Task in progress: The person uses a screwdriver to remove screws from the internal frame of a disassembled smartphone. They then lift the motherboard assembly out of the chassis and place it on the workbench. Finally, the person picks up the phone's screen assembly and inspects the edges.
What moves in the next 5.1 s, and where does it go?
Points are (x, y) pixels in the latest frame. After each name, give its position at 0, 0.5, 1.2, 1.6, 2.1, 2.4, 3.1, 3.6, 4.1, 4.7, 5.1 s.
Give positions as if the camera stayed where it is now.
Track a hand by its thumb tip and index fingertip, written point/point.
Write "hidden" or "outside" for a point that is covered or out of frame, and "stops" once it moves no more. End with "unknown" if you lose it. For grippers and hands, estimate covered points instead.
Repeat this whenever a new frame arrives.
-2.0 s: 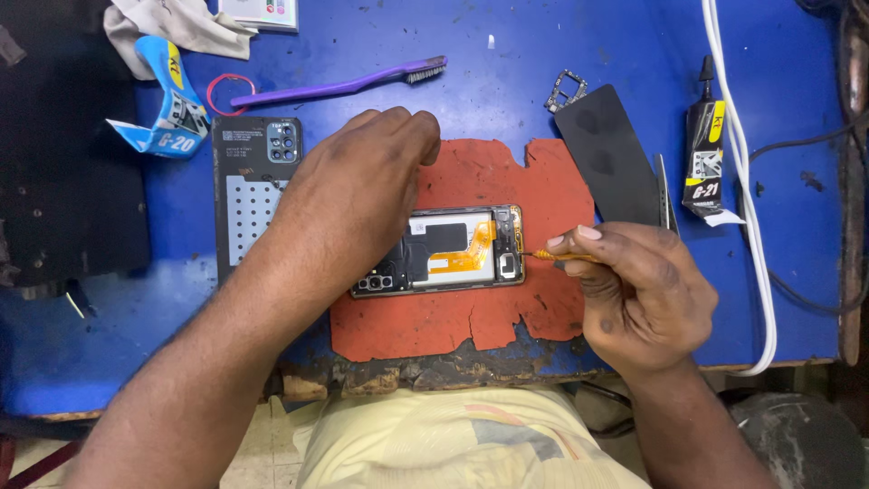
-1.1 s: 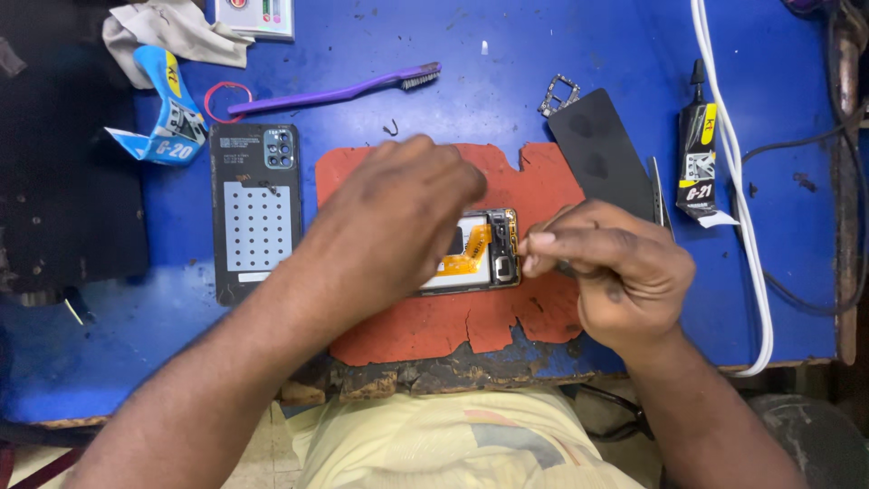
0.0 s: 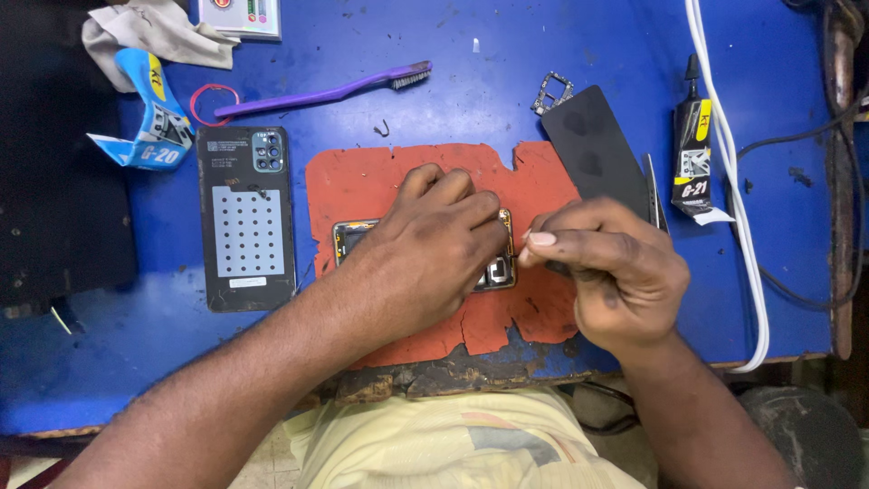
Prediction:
small orange screwdriver: (524, 254) (518, 251) (573, 249) (602, 240) (616, 240) (610, 238) (531, 249) (515, 255) (520, 252) (510, 259) (507, 248)
left hand: (472, 262)/(484, 252) (474, 257)/(489, 244) (492, 267)/(495, 252) (504, 257)/(501, 246) (502, 258)/(493, 246) (480, 242)/(481, 227) (384, 165)/(388, 144) (380, 179)/(404, 161) (396, 180)/(404, 167) (432, 210)/(450, 199) (442, 222)/(458, 208)
right hand: (554, 242)/(541, 239) (551, 251)/(541, 231) (579, 242)/(602, 220) (609, 246)/(650, 213) (622, 252)/(667, 221) (610, 245)/(657, 211) (540, 242)/(555, 228) (505, 272)/(527, 263) (563, 246)/(552, 238) (532, 273)/(512, 279) (522, 254)/(481, 256)

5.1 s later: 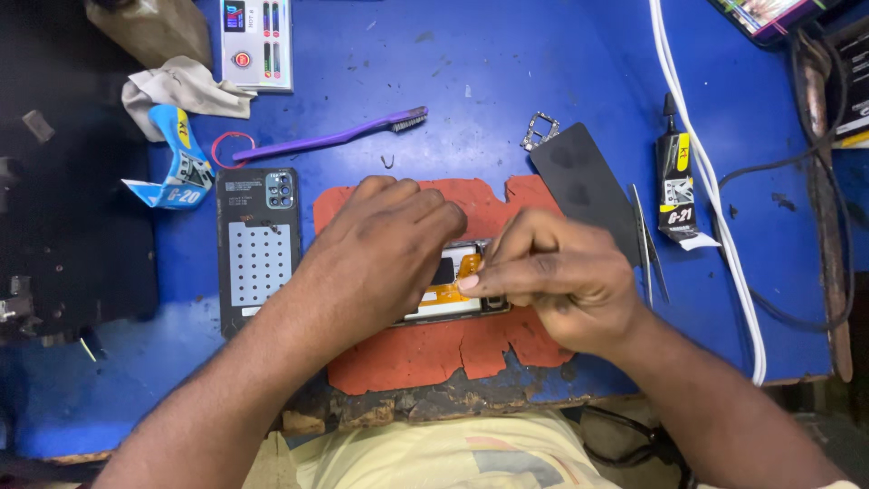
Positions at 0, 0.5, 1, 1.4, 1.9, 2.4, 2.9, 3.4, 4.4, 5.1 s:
small orange screwdriver: (496, 273) (492, 261) (487, 248) (488, 246) (500, 256) (512, 266) (541, 240) (535, 244) (507, 253) (507, 253)
left hand: (436, 250)/(450, 237) (459, 265)/(460, 260) (457, 269)/(466, 259) (453, 278)/(466, 264) (462, 274)/(470, 261) (476, 285)/(475, 264) (482, 273)/(475, 257) (388, 205)/(375, 193) (395, 200)/(382, 197) (419, 213)/(413, 203)
right hand: (512, 278)/(470, 282) (530, 272)/(484, 264) (532, 264)/(492, 258) (541, 274)/(484, 257) (530, 261)/(489, 248) (533, 259)/(524, 234) (544, 233)/(540, 202) (529, 240)/(534, 209) (549, 254)/(515, 243) (572, 268)/(518, 239)

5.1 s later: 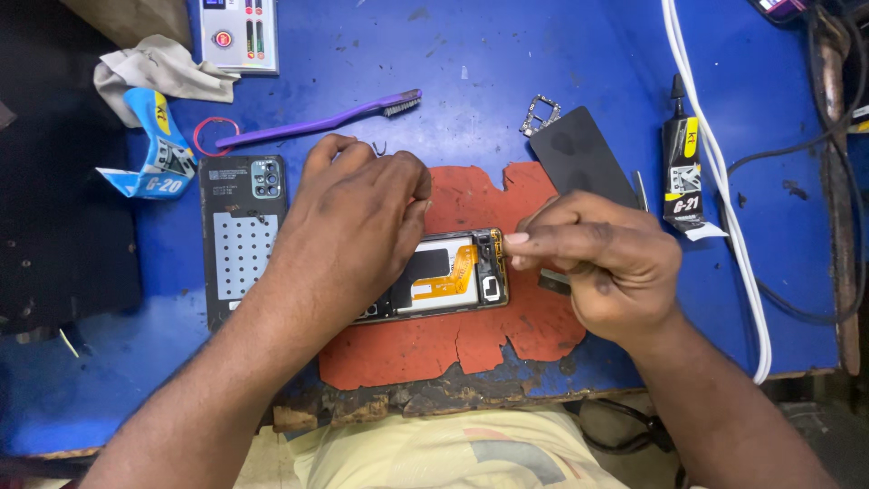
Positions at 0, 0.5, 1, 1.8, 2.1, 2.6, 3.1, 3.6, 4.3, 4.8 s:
small orange screwdriver: (511, 251) (506, 257) (505, 250) (507, 254) (514, 251) (571, 230) (566, 230) (559, 228) (569, 228) (575, 226)
left hand: (421, 211)/(415, 201) (419, 215)/(429, 203) (425, 202)/(408, 198) (464, 272)/(473, 251) (473, 267)/(477, 247) (490, 259)/(490, 242) (499, 253)/(489, 237) (462, 244)/(450, 232) (493, 262)/(490, 249) (497, 255)/(487, 244)
right hand: (576, 267)/(522, 237) (556, 254)/(517, 243) (564, 257)/(521, 237) (548, 257)/(506, 233) (558, 239)/(536, 216) (576, 215)/(593, 191) (565, 230)/(588, 190) (555, 224)/(577, 189) (564, 229)/(592, 187) (568, 227)/(603, 184)

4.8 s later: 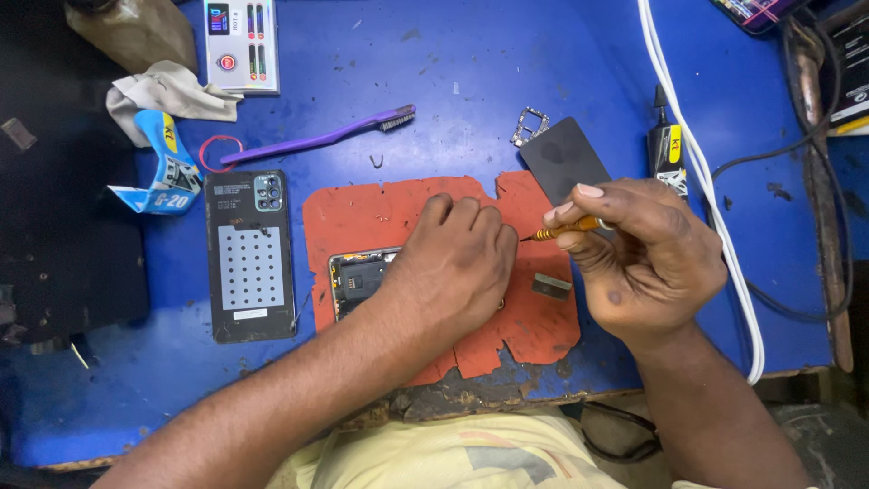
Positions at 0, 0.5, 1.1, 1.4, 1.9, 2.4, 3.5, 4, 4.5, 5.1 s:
small orange screwdriver: (562, 230) (538, 237) (512, 246) (484, 252) (493, 258) (469, 249) hidden hidden hidden (495, 248)
left hand: (492, 262)/(483, 250) (427, 235)/(423, 211) (372, 207)/(384, 193) (372, 214)/(388, 198) (375, 221)/(391, 213) (428, 250)/(442, 232) (446, 272)/(464, 261) (449, 266)/(466, 249) (443, 268)/(455, 253) (460, 261)/(458, 251)
right hand: (556, 231)/(587, 189) (534, 231)/(550, 196) (512, 239)/(511, 212) (496, 264)/(478, 256) (495, 256)/(501, 240) (506, 248)/(476, 251) (516, 259)/(490, 248) (532, 250)/(487, 244) (538, 261)/(490, 241) (552, 253)/(506, 221)

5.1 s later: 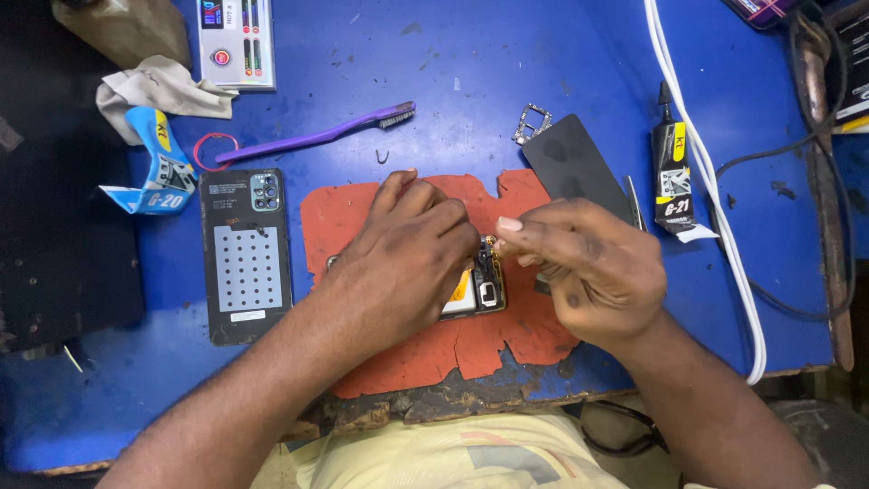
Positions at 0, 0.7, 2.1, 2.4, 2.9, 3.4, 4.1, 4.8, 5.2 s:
small orange screwdriver: (498, 247) (538, 226) (510, 247) (514, 233) hidden hidden hidden (495, 236) (505, 232)
left hand: (462, 260)/(460, 250) (486, 247)/(477, 234) (439, 243)/(449, 212) (473, 291)/(481, 242) (470, 289)/(471, 250) (467, 284)/(477, 236) (466, 287)/(483, 232) stops
right hand: (557, 252)/(511, 220) (544, 216)/(552, 185) (527, 242)/(511, 237) (536, 220)/(517, 217) (524, 228)/(490, 231) (538, 237)/(500, 220) (543, 231)/(499, 212) (519, 224)/(507, 205) (531, 222)/(508, 201)

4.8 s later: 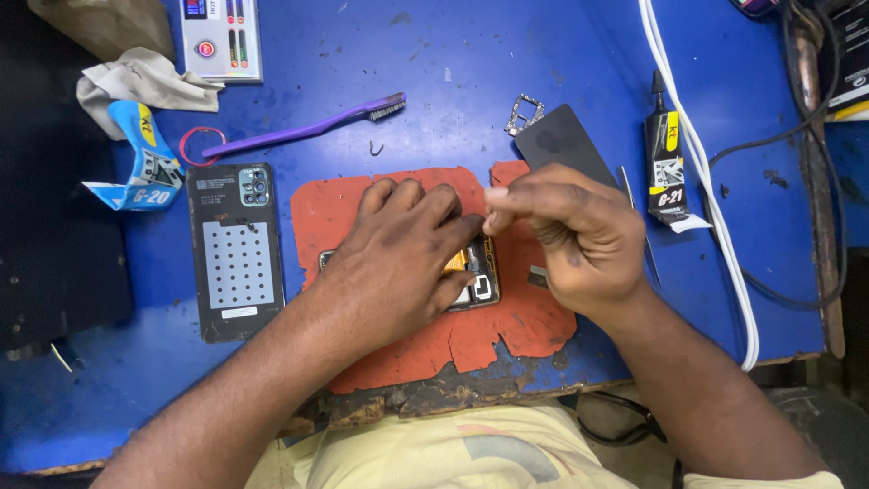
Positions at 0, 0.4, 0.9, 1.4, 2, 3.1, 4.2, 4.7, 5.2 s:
small orange screwdriver: (489, 228) (499, 224) (551, 212) (558, 216) (561, 220) (570, 218) (524, 212) (519, 215) (490, 229)
left hand: (462, 279)/(475, 225) (462, 283)/(474, 220) (477, 242)/(475, 227) (481, 229)/(480, 217) (480, 233)/(481, 221) (476, 236)/(478, 224) (476, 239)/(469, 228) (476, 240)/(467, 229) (470, 237)/(472, 218)
right hand: (513, 216)/(500, 196) (526, 214)/(501, 192) (548, 199)/(567, 172) (553, 211)/(576, 180) (556, 213)/(580, 180) (555, 217)/(581, 177) (511, 206)/(515, 167) (516, 207)/(515, 176) (508, 224)/(484, 200)

